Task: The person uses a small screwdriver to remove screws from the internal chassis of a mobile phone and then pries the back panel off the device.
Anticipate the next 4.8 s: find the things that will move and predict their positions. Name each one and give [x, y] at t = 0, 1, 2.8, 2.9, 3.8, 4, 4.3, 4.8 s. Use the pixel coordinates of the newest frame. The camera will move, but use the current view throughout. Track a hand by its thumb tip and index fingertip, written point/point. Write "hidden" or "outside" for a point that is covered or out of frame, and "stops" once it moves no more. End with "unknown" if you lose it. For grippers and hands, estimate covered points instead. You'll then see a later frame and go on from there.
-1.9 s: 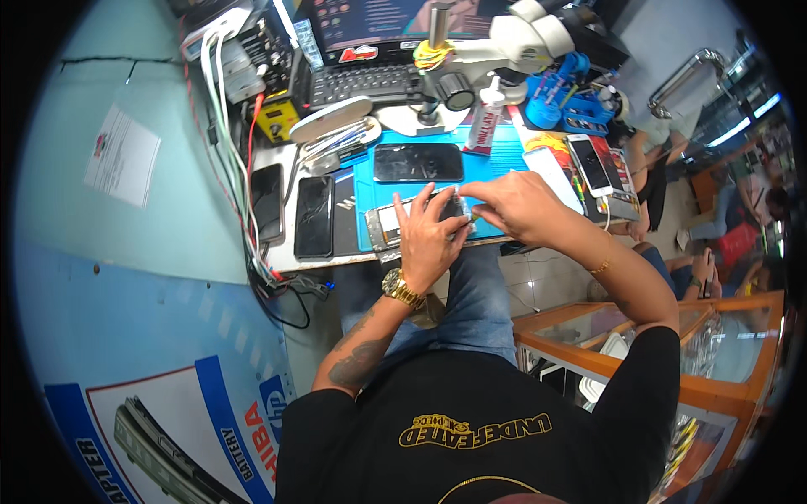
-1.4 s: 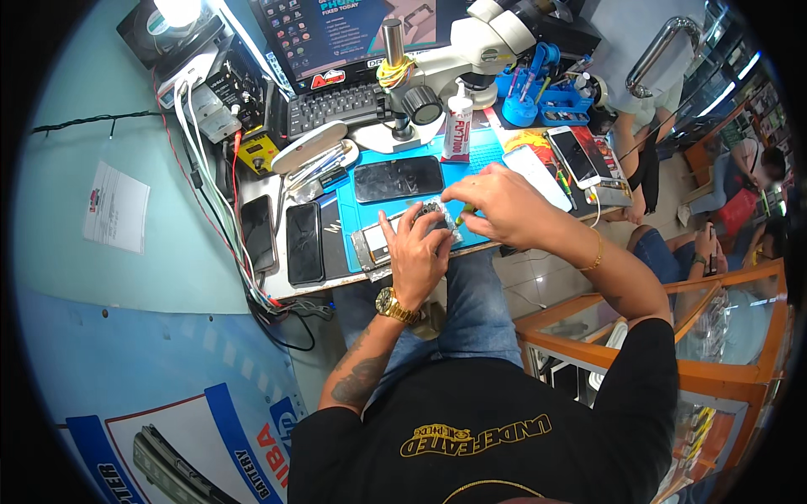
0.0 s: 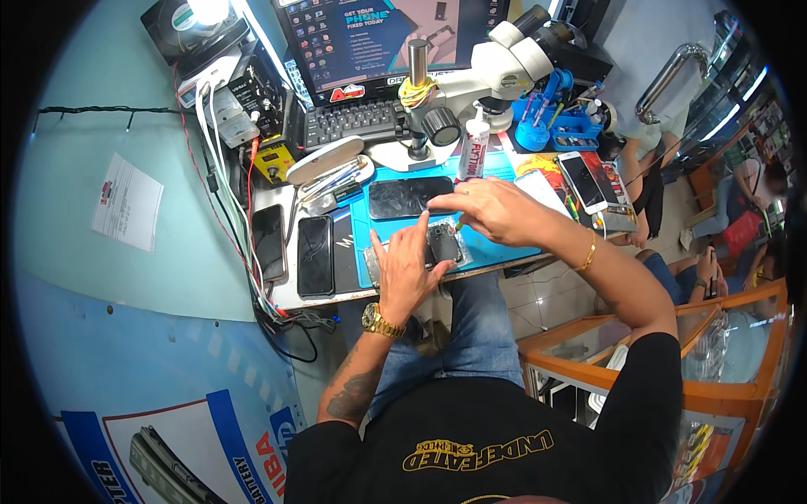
small yellow-green screwdriver: [462, 220] hidden [462, 208] [461, 209] [460, 212] [460, 213] [448, 212] [456, 214]
left hand: [450, 266]/[424, 213] [456, 259]/[447, 226] [422, 228]/[426, 215] [420, 232]/[424, 217] [440, 264]/[420, 218] [447, 260]/[433, 214] [462, 226]/[459, 216] [462, 266]/[435, 213]
right hand: [455, 217]/[445, 205] [456, 226]/[430, 204] [457, 209]/[444, 187] [457, 209]/[444, 187] [457, 211]/[442, 192] [457, 216]/[438, 198] [458, 218]/[422, 194] [454, 211]/[439, 192]

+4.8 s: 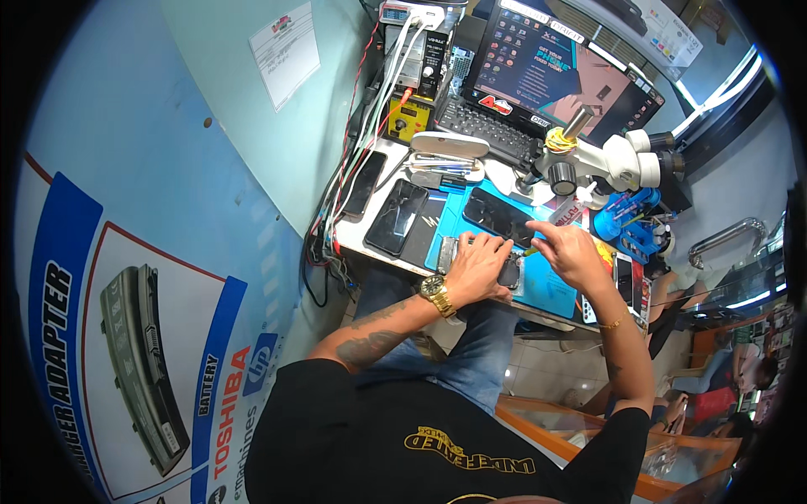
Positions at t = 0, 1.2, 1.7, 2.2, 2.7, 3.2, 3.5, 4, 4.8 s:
left hand: [506, 296]/[511, 242] [510, 264]/[511, 258] [513, 252]/[510, 248] [486, 243]/[495, 240] [485, 246]/[497, 241] [490, 252]/[506, 247] [488, 258]/[508, 254] [493, 259]/[508, 253] [536, 264]/[536, 245]
right hand: [533, 248]/[529, 227] [541, 252]/[535, 226] [545, 252]/[542, 228] [537, 251]/[535, 228] [538, 253]/[534, 229] [534, 261]/[530, 243] [535, 263]/[533, 246] [532, 253]/[535, 243] [534, 250]/[523, 219]

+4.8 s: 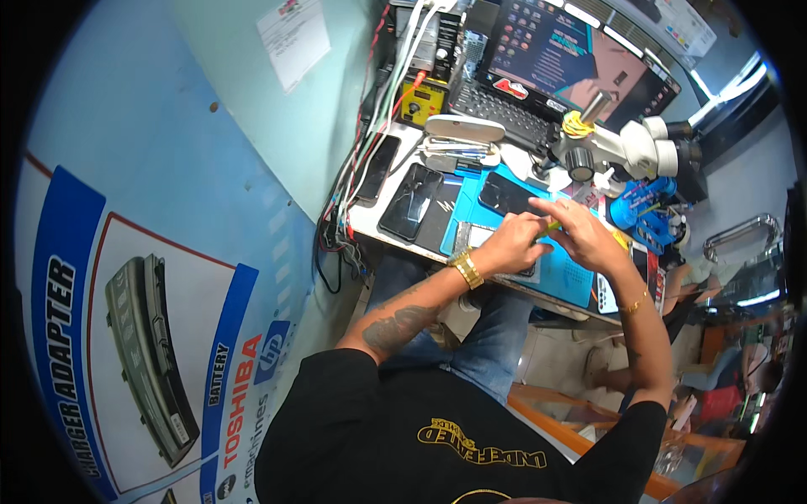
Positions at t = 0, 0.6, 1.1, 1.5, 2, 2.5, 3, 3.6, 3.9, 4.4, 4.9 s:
small yellow-green screwdriver: [551, 227] [534, 234] [539, 228] [559, 226] [555, 228] [552, 229] [547, 231] [549, 227] [546, 229] [545, 227] [555, 229]
left hand: [550, 250]/[550, 230] [506, 277]/[518, 230] [512, 251]/[512, 238] [519, 237]/[518, 231] [504, 282]/[524, 219] [502, 281]/[522, 221] [504, 282]/[524, 223] [504, 282]/[522, 222] [504, 282]/[523, 222] [504, 282]/[523, 221] [528, 247]/[529, 238]
right hand: [548, 235]/[536, 203] [535, 229]/[529, 204] [540, 230]/[533, 207] [560, 224]/[557, 201] [558, 227]/[555, 204] [557, 228]/[553, 206] [544, 226]/[540, 208] [541, 219]/[537, 205] [550, 227]/[541, 208] [546, 226]/[542, 204] [557, 232]/[552, 213]

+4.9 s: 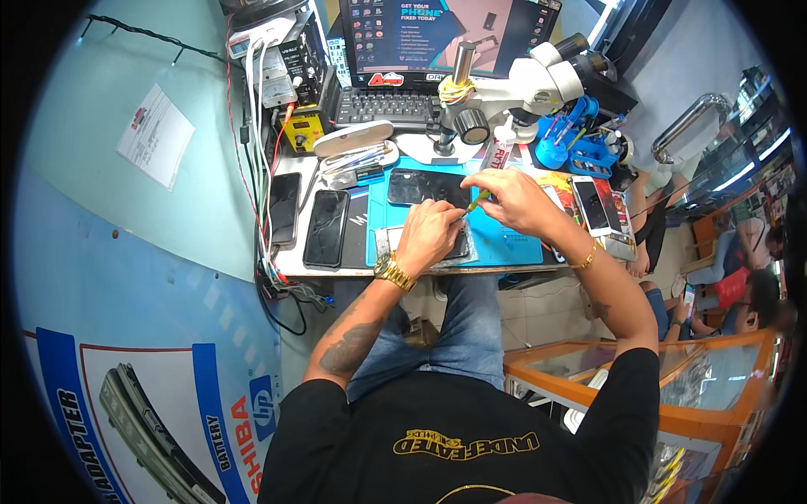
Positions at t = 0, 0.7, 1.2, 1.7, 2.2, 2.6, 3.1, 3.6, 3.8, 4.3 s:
small yellow-green screwdriver: [478, 200] [422, 208] [414, 208] [415, 214] [394, 218] hidden hidden hidden hidden [399, 214]
left hand: [462, 226]/[460, 217] [397, 241]/[385, 205] [412, 274]/[384, 204] [414, 273]/[386, 204] [406, 275]/[377, 204] [404, 275]/[376, 204] [405, 272]/[380, 218] [392, 235]/[387, 232] stops
right hand: [481, 203]/[469, 185] [419, 209]/[412, 188] [414, 208]/[403, 187] [417, 211]/[407, 195] [388, 217]/[370, 194] [382, 210]/[358, 192] [380, 211]/[371, 198] [384, 213]/[370, 199] [381, 216]/[373, 199] [400, 207]/[383, 189]

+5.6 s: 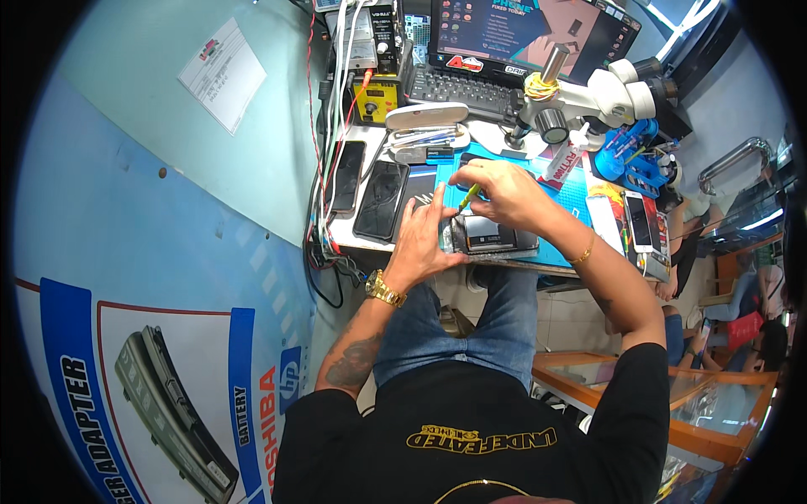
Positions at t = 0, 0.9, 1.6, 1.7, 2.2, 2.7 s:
left hand: [463, 259]/[441, 182] [467, 261]/[440, 180] [469, 263]/[438, 181] [472, 256]/[447, 185] [439, 213]/[437, 209] [431, 209]/[427, 206]
right hand: [468, 198]/[454, 178] [458, 198]/[449, 183] [463, 203]/[449, 185] [468, 204]/[454, 186] [449, 197]/[432, 180] [455, 188]/[447, 168]

